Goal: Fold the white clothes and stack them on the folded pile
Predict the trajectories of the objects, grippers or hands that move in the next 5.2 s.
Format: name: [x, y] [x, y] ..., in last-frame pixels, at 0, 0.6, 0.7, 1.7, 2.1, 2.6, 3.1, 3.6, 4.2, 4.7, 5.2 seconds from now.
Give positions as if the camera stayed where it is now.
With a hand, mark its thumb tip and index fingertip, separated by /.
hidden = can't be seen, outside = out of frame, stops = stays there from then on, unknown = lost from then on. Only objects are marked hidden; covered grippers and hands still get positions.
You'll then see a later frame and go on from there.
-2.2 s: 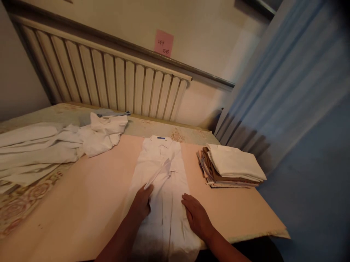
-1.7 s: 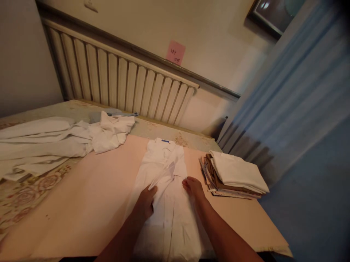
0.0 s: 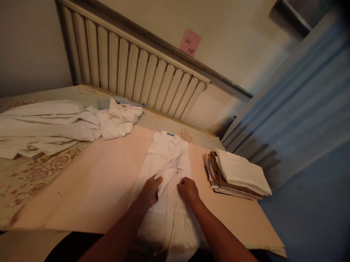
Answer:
right hand: [181, 185]/[180, 186] [177, 186]/[179, 187] [178, 186]/[179, 188] [179, 205]/[173, 204] [177, 211]/[175, 213] [176, 214]/[176, 216] [178, 215]/[175, 216] [175, 216]/[174, 218] [175, 217]/[173, 220] [177, 192]/[178, 180] [175, 195]/[176, 181]

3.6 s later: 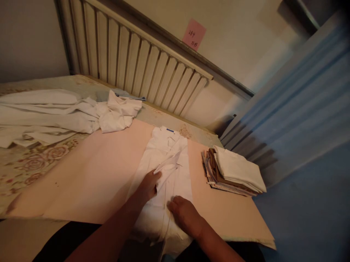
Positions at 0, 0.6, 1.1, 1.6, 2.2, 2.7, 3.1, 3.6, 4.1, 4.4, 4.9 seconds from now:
white shirt with blue label: [167, 179] [167, 179] [167, 178] [168, 177] [166, 177] [166, 175] [166, 174] [167, 176] [169, 183] stops
left hand: [165, 173]/[165, 169] [165, 174]/[166, 169] [166, 173]/[166, 169] [167, 173]/[167, 171] [169, 178]/[168, 180] [170, 184]/[172, 183] [162, 179]/[167, 175] [163, 185]/[167, 174] [152, 203]/[156, 190] [126, 237]/[117, 221] [126, 233]/[114, 223]
right hand: [172, 209]/[171, 211] [172, 211]/[170, 213] [175, 186]/[176, 175] [173, 190]/[174, 176] [174, 185]/[172, 173] [195, 180]/[192, 175] [172, 183]/[172, 171] [170, 184]/[170, 173] [172, 198]/[172, 184] [196, 234]/[188, 225] [190, 248]/[183, 240]

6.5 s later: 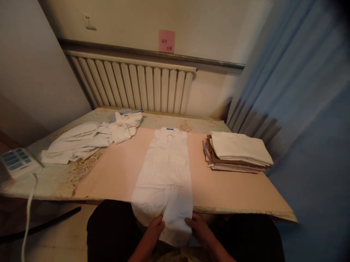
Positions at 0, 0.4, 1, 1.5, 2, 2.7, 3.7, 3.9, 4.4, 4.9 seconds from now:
right hand: [186, 220]/[182, 217] [185, 221]/[182, 218] [185, 221]/[183, 219] [185, 221]/[183, 220] [194, 204]/[194, 210] [191, 186]/[193, 194] [194, 187]/[192, 191] stops

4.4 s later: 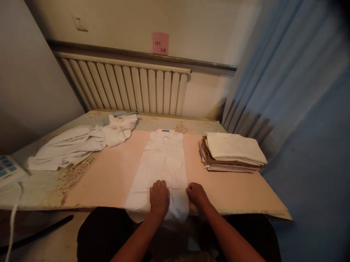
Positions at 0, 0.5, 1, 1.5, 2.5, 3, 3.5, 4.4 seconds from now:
left hand: [166, 189]/[165, 187] [166, 187]/[170, 181] [167, 182]/[168, 182] [157, 167]/[154, 172] [152, 165]/[152, 168] stops
right hand: [190, 189]/[188, 193] [190, 189]/[189, 193] [190, 189]/[189, 193] [189, 191]/[190, 193] [178, 177]/[177, 180] [172, 178]/[172, 179] [170, 180]/[171, 180] [166, 188]/[168, 189]

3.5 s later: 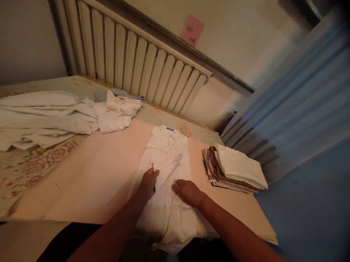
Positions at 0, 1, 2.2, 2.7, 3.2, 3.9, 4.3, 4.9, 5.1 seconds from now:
right hand: [176, 190]/[176, 190] [173, 201]/[174, 202] [176, 216]/[172, 200] [172, 237]/[169, 216] [183, 230]/[179, 213] [182, 231]/[174, 220] [178, 221]/[175, 225] [169, 218]/[171, 228] [168, 218]/[171, 227]

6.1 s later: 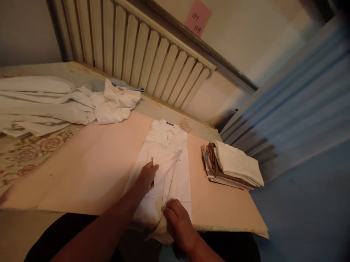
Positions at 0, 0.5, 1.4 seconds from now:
right hand: [168, 213]/[161, 214] [172, 201]/[166, 197] [180, 182]/[175, 177]

